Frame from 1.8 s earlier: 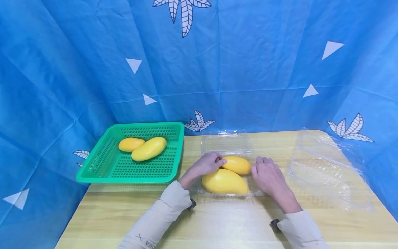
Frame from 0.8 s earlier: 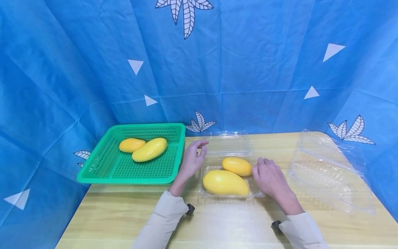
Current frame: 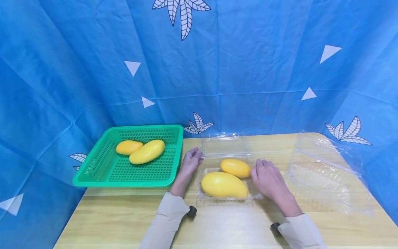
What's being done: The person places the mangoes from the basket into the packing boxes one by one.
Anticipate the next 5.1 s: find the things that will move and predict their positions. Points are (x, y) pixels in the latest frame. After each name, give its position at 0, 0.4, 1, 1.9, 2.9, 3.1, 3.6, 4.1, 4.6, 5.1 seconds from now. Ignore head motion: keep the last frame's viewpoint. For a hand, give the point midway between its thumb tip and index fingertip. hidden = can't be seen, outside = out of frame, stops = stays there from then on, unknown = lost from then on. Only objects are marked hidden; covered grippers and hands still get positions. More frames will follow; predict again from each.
clear plastic clamshell box with two mangoes: (226, 175) (226, 174) (226, 172) (225, 164) (224, 159) stops
left hand: (196, 150) (199, 152) (200, 144) (199, 135) (201, 150) (206, 156) (207, 160) (206, 164) (206, 166) (208, 167)
right hand: (254, 171) (254, 171) (254, 171) (251, 162) (245, 152) (246, 152) (248, 152) (250, 157) (249, 162) (249, 166)

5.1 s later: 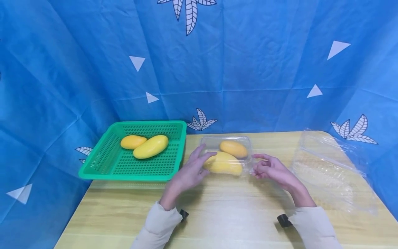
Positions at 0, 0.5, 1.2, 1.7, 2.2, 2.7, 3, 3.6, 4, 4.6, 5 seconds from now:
left hand: (211, 163) (230, 177) (247, 178) (248, 172) (249, 169) (249, 169) (248, 169) (248, 169) (248, 168) (239, 167) (232, 167)

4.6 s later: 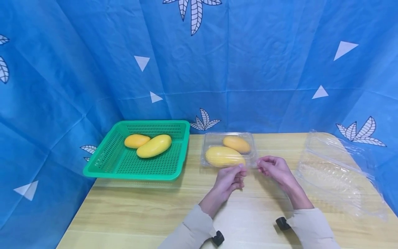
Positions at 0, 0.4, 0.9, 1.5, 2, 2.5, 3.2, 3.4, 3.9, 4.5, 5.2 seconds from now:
left hand: (243, 168) (236, 167) (229, 167) (216, 162) (209, 158) stops
right hand: (256, 162) (259, 160) (260, 158) (261, 158) (261, 158) (262, 158) (263, 161) (255, 165) (246, 169) (237, 170) (226, 170)

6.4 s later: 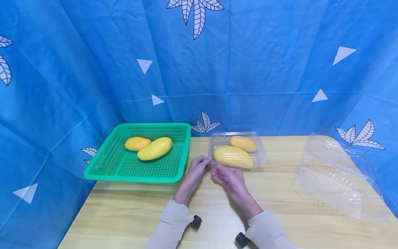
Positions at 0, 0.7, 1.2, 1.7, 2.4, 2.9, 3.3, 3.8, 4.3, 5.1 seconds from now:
right hand: (214, 168) (213, 164) (213, 164) (213, 164) (212, 164) (212, 164) (217, 172) (226, 174) (242, 171) (281, 167)

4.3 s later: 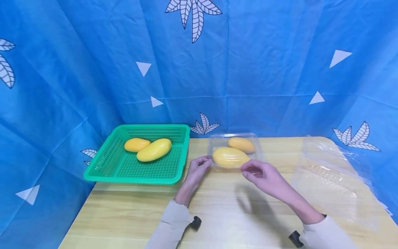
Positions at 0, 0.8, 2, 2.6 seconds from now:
right hand: (240, 172) (278, 168) (331, 176) (374, 185)

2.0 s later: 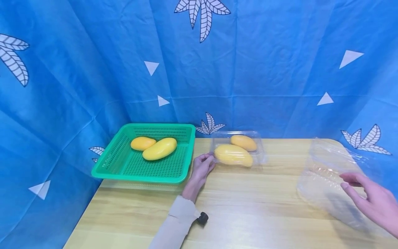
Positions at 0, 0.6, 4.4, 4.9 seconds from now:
clear plastic clamshell box with two mangoes: (237, 149) (236, 148) (272, 145) (291, 146)
left hand: (212, 160) (211, 159) (247, 155) (266, 155)
right hand: (340, 179) (385, 189) unknown

